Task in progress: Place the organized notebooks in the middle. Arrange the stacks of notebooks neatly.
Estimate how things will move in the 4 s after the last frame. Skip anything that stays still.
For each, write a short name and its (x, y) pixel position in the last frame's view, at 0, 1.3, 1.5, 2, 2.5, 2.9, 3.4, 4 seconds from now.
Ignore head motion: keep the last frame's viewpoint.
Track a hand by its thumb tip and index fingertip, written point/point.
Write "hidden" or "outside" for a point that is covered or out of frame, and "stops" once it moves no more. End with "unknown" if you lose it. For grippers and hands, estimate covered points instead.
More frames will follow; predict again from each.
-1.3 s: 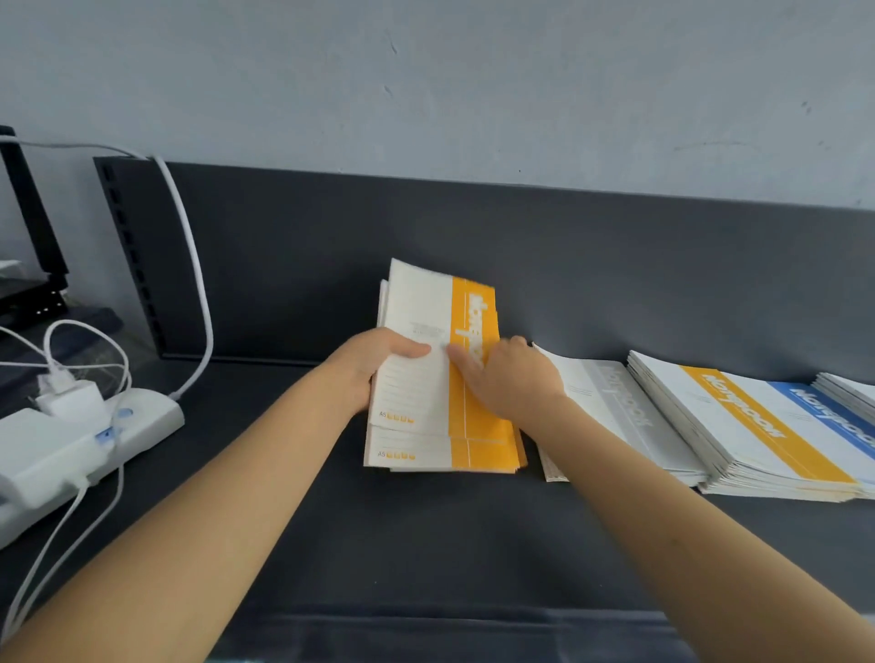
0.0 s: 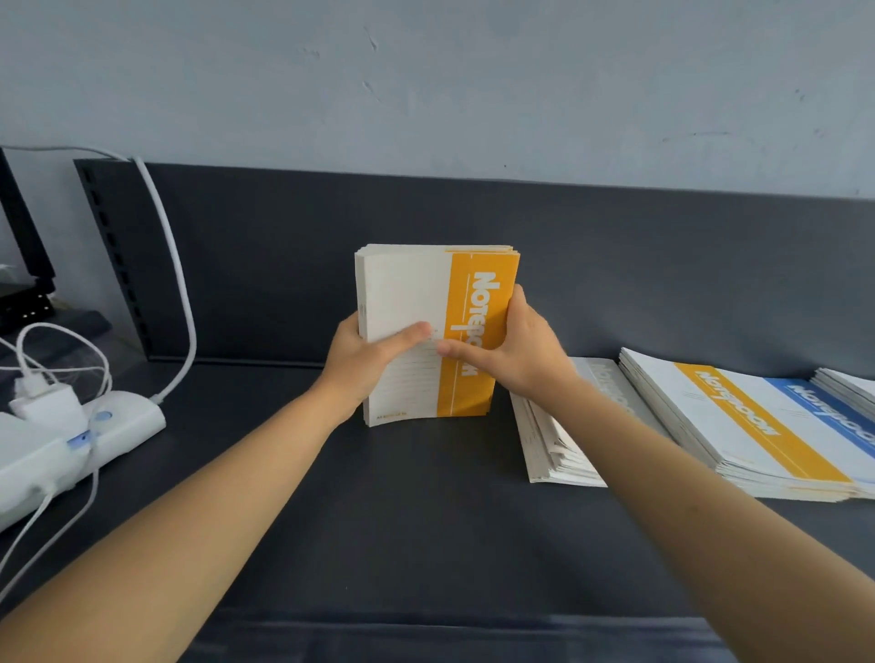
white notebook stack with orange stripe: (435, 332) (457, 413) (450, 407) stops
white notebook stack with gray stripe: (588, 421) (588, 421) (609, 421) (603, 421) (620, 419) (600, 411) stops
white notebook stack with orange stripe: (731, 424) (731, 424) (731, 424) (731, 424) (731, 424) (731, 424) (748, 424) (750, 423)
left hand: (431, 327)/(412, 303) (487, 371)/(439, 336) (596, 402)/(547, 349) (562, 424)/(548, 380) (631, 422)/(576, 374) (750, 494)/(692, 420) (746, 476)/(742, 433) (723, 477)/(739, 439)
right hand: (438, 339)/(483, 293) (540, 342)/(552, 337) (584, 401)/(583, 398) (635, 467)/(620, 448) (686, 469)/(655, 435) (858, 516)/(811, 462) (827, 487)/(798, 452) (826, 486)/(795, 446)

